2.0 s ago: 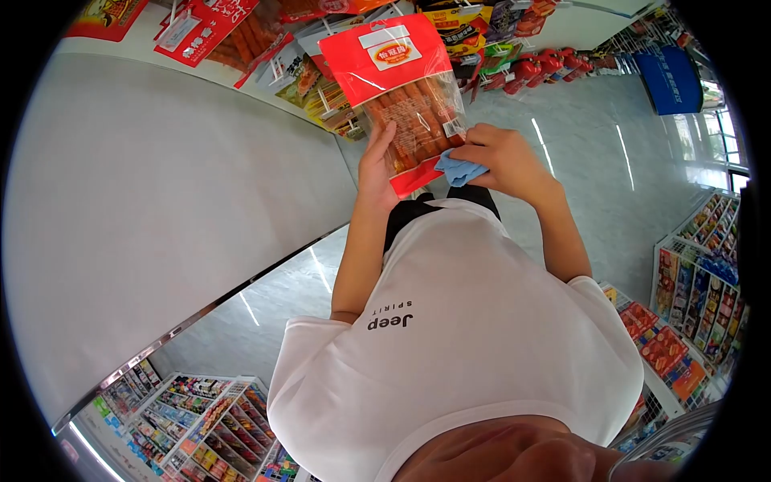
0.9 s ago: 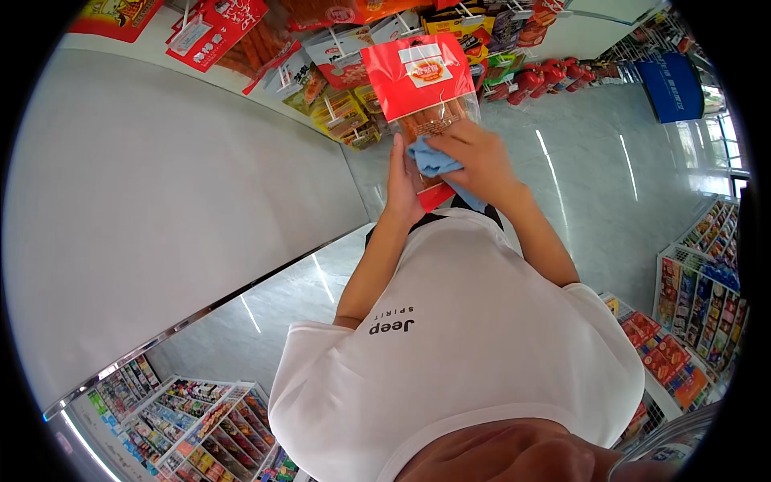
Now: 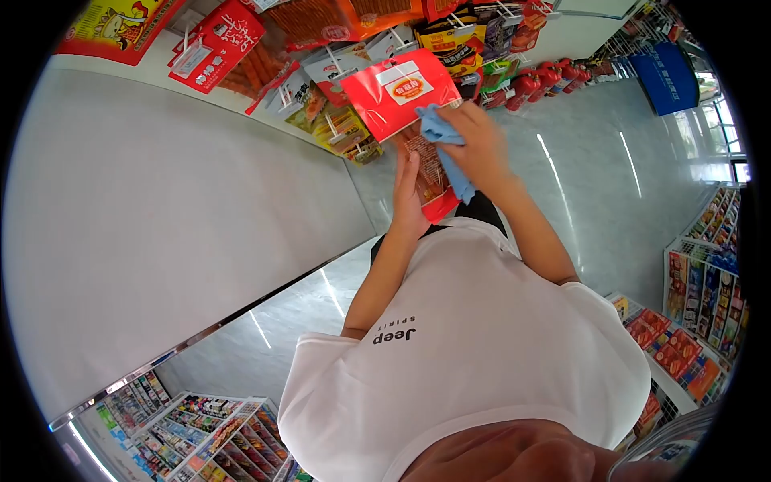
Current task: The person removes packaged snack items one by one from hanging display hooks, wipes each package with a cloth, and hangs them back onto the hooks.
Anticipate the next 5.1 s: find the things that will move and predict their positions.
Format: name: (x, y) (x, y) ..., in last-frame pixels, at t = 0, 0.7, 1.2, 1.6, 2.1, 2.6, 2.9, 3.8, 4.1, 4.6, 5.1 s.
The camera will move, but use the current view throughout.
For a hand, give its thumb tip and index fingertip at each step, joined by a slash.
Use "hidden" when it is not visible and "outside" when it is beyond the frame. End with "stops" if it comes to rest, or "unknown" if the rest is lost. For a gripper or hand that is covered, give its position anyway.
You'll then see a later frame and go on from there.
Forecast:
red snack packet: (413, 130) (430, 129) (448, 139) (440, 140) (436, 140) (433, 137) (430, 141) (387, 129) (359, 132) (311, 92) (258, 71)
blue cloth: (445, 142) (474, 136) (434, 135) (440, 112) (479, 92) (453, 132) (485, 113) (432, 131) (409, 139) (407, 86) (438, 72)
left hand: (405, 151)/(415, 130) (444, 172)/(424, 136) (454, 182)/(440, 146) (449, 181)/(435, 145) (441, 184)/(429, 146) (439, 179)/(425, 145) (432, 183)/(421, 146) (396, 171)/(347, 140) (369, 159)/(337, 137) (324, 115)/(285, 120) (277, 91)/(235, 108)
right hand: (439, 140)/(439, 112) (470, 133)/(472, 106) (433, 134)/(423, 104) (440, 111)/(428, 79) (470, 77)/(472, 52) (453, 132)/(444, 103) (481, 101)/(482, 81) (414, 137)/(407, 133) (390, 135)/(382, 131) (392, 66)/(385, 69) (424, 54)/(420, 59)

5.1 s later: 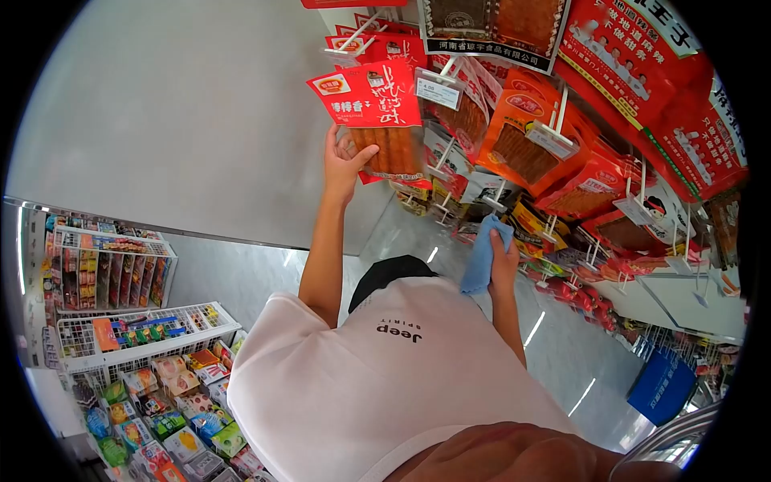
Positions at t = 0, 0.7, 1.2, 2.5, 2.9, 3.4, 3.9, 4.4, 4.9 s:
red snack packet: (376, 123) (378, 106) (380, 88) stops
white-topped clear snack packet: (464, 108) (464, 108) (464, 108) (464, 115) (468, 130) (465, 142) (464, 154) (438, 156) (435, 201)
blue cloth: (485, 251) (492, 260) (498, 266) (496, 284) (494, 286) (486, 287) (484, 288) (483, 288) (492, 280)
left hand: (375, 147)/(343, 118) (375, 132)/(344, 105) (380, 107)/(345, 86) (458, 144)/(462, 144) (450, 176)/(458, 182) (449, 197)/(455, 189) (446, 202)/(455, 193) (416, 204)/(422, 186) (411, 244)/(418, 227)
right hand: (493, 231)/(489, 227) (503, 243)/(499, 239) (510, 248)/(506, 243) (506, 268)/(503, 263) (503, 271)/(499, 266) (495, 271)/(491, 267) (494, 273)/(490, 268) (493, 272)/(491, 268) (506, 264)/(503, 261)

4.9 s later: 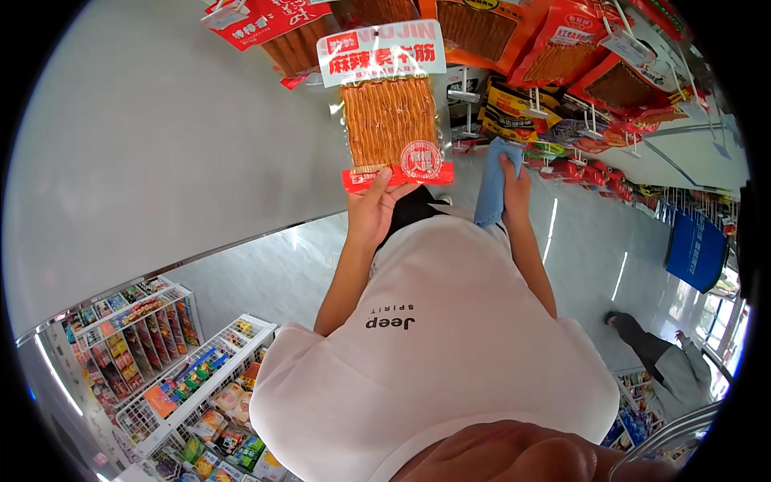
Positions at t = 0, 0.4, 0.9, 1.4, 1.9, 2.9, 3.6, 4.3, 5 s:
white-topped clear snack packet: (388, 108) (442, 124) (453, 119) (464, 124) (471, 130) (484, 144) (480, 130) (471, 121) (464, 117)
blue cloth: (495, 178) (485, 149) (507, 134) (522, 123) (525, 123) (507, 132) (463, 151) (446, 182) (446, 173)
left hand: (386, 170)/(386, 148) (423, 183)/(419, 162) (434, 175)/(428, 151) (440, 179)/(436, 156) (440, 183)/(437, 166) (446, 200)/(446, 183) (449, 187)/(448, 169) (422, 151)/(440, 137) (431, 169)/(429, 145)
right hand: (503, 156)/(498, 153) (485, 138)/(493, 122) (502, 128)/(518, 107) (518, 117)/(537, 96) (520, 120)/(537, 98) (501, 128)/(518, 99) (464, 155)/(464, 123) (457, 186)/(448, 165) (465, 180)/(455, 150)

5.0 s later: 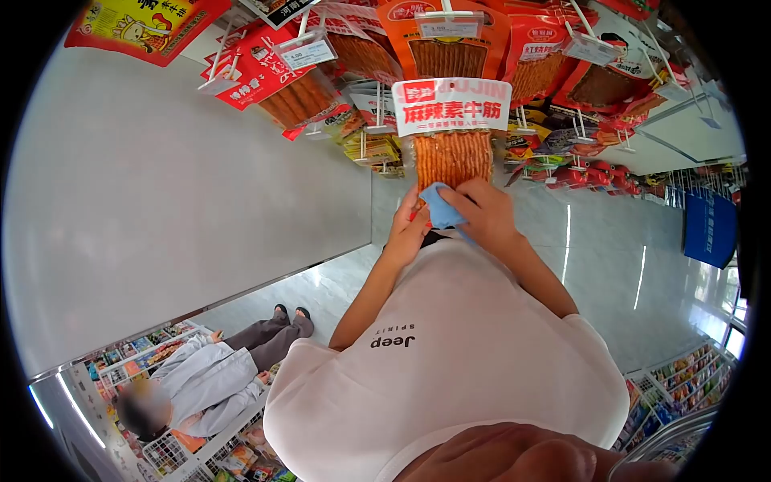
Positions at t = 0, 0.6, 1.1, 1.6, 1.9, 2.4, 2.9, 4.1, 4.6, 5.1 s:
white-topped clear snack packet: (453, 151) (441, 148) (469, 156) (453, 166) (443, 154) (449, 157) (456, 157) (463, 161) (460, 161) (471, 171)
blue cloth: (442, 207) (477, 187) (496, 181) (475, 254) (531, 177) (486, 184) (507, 163) (461, 183) (470, 198) (461, 180)
left hand: (430, 204)/(426, 180) (429, 200)/(424, 173) (459, 224)/(460, 185) (425, 192)/(424, 175) (420, 185)/(414, 162) (429, 187)/(423, 163) (436, 187)/(432, 163) (436, 190)/(444, 174) (437, 194)/(436, 175) (449, 211)/(451, 186)
right hand: (462, 211)/(447, 185) (482, 196)/(480, 167) (480, 174)/(472, 163) (479, 177)/(467, 172) (542, 154)/(537, 150) (486, 184)/(491, 161) (500, 165)/(510, 139) (465, 193)/(463, 169) (471, 204)/(469, 179) (466, 181)/(464, 151)

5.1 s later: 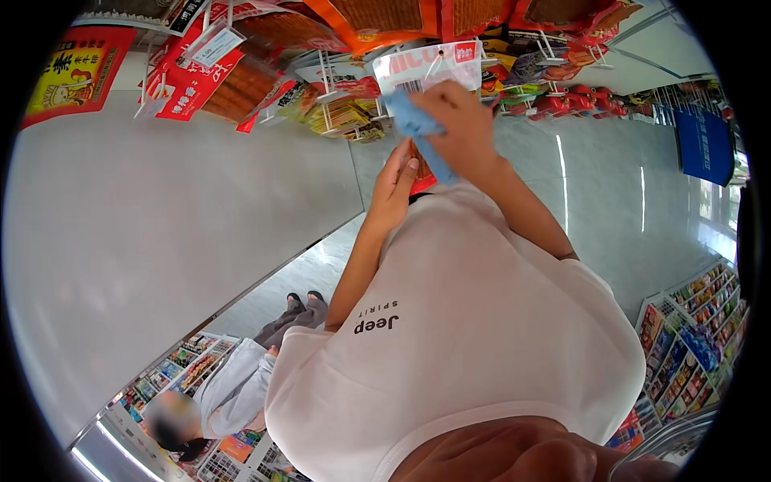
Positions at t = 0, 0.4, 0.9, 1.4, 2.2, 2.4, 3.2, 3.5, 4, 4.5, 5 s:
white-topped clear snack packet: (431, 114) (421, 118) (416, 109) (420, 122) (283, 80) (289, 75) (286, 76) (285, 75) (290, 40) (299, 31) (279, 36)
blue cloth: (418, 127) (465, 88) (447, 130) (467, 144) (480, 139) (478, 139) (478, 136) (478, 137) (479, 137) (480, 142) (485, 148)
left hand: (417, 162)/(415, 136) (406, 165)/(402, 137) (401, 163)/(397, 136) (412, 144)/(372, 106) (272, 105)/(224, 100) (274, 96)/(229, 85) (272, 93)/(226, 85) (272, 90)/(226, 80) (291, 44)/(237, 45) (307, 18)/(233, 15) (386, 33)/(350, 3)
right hand: (425, 127)/(412, 95) (459, 88)/(460, 57) (450, 124)/(447, 100) (446, 117)/(436, 116) (480, 107)/(468, 108) (477, 106)/(467, 107) (476, 106)/(464, 109) (475, 106)/(464, 108) (477, 106)/(467, 107) (478, 112)/(469, 113) (483, 119)/(474, 119)

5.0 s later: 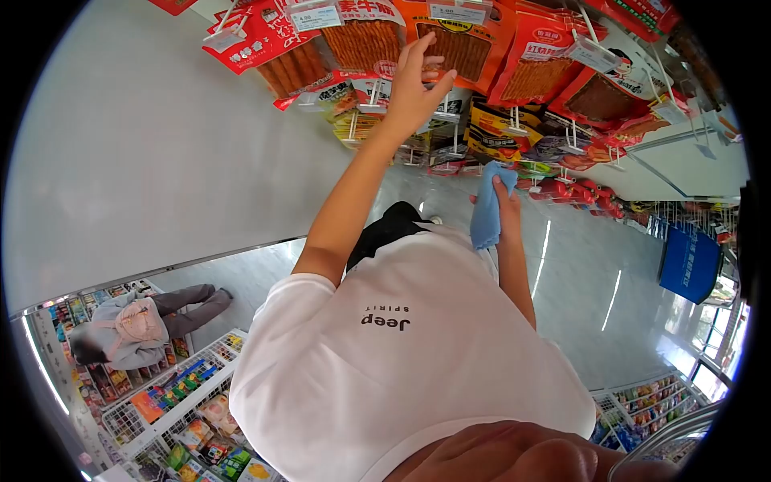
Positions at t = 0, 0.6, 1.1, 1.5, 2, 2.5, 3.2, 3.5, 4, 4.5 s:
orange snack packet: (458, 43) (463, 48) (444, 74) (453, 144) (469, 168) (475, 167) (476, 178) (473, 174) (479, 175) (479, 165)
blue cloth: (489, 204) (496, 210) (494, 205) (517, 199) (499, 188) (503, 200) (508, 181) (493, 184) (474, 166) (439, 201)
left hand: (450, 74)/(434, 36) (450, 68)/(417, 41) (417, 88)/(410, 70) (424, 149)/(424, 135) (449, 179)/(461, 175) (456, 181)/(463, 172) (450, 186)/(457, 179) (447, 183)/(455, 175) (447, 167)/(468, 173) (436, 151)/(466, 156)
right hand: (497, 178)/(488, 176) (506, 183)/(496, 183) (502, 177)/(493, 177) (530, 176)/(519, 173) (503, 183)/(513, 165) (500, 199)/(515, 178) (504, 179)/(519, 157) (490, 184)/(503, 158) (473, 171)/(484, 146) (442, 214)/(444, 189)

